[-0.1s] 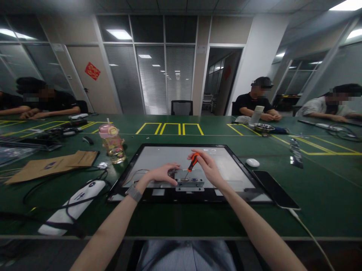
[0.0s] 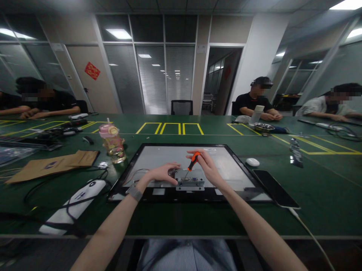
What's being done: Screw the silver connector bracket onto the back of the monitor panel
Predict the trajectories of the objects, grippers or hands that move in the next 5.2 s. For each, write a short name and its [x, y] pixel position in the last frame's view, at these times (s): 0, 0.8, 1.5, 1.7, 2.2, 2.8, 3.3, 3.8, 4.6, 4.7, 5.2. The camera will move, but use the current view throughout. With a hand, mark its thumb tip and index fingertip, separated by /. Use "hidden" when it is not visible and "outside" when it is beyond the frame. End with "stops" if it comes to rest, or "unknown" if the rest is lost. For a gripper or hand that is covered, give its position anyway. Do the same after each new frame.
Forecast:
right hand: [199, 157]/[193, 152] [197, 159]/[193, 153] [197, 161]/[194, 155] [198, 159]/[195, 157] [200, 158]/[195, 154] [200, 159]/[197, 158] [199, 159]/[195, 156] [198, 160]/[193, 154] [197, 161]/[194, 151] [196, 162]/[195, 154] [197, 160]/[196, 158]

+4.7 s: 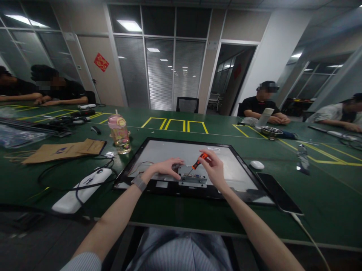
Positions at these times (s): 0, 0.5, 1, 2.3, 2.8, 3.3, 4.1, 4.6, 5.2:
right hand: [200, 159]/[200, 151] [202, 157]/[201, 155] [205, 155]/[200, 154] [205, 156]/[199, 150] [209, 154]/[202, 154] [207, 154]/[203, 153] [205, 155]/[202, 153] stops

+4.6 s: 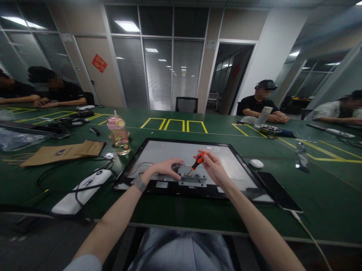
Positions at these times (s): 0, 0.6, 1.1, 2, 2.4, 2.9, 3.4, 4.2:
right hand: [204, 156]/[200, 152] [203, 155]/[201, 147] [200, 157]/[199, 150] [201, 158]/[198, 149] [202, 157]/[199, 146] [203, 156]/[200, 145] [204, 156]/[201, 144] [200, 157]/[200, 151]

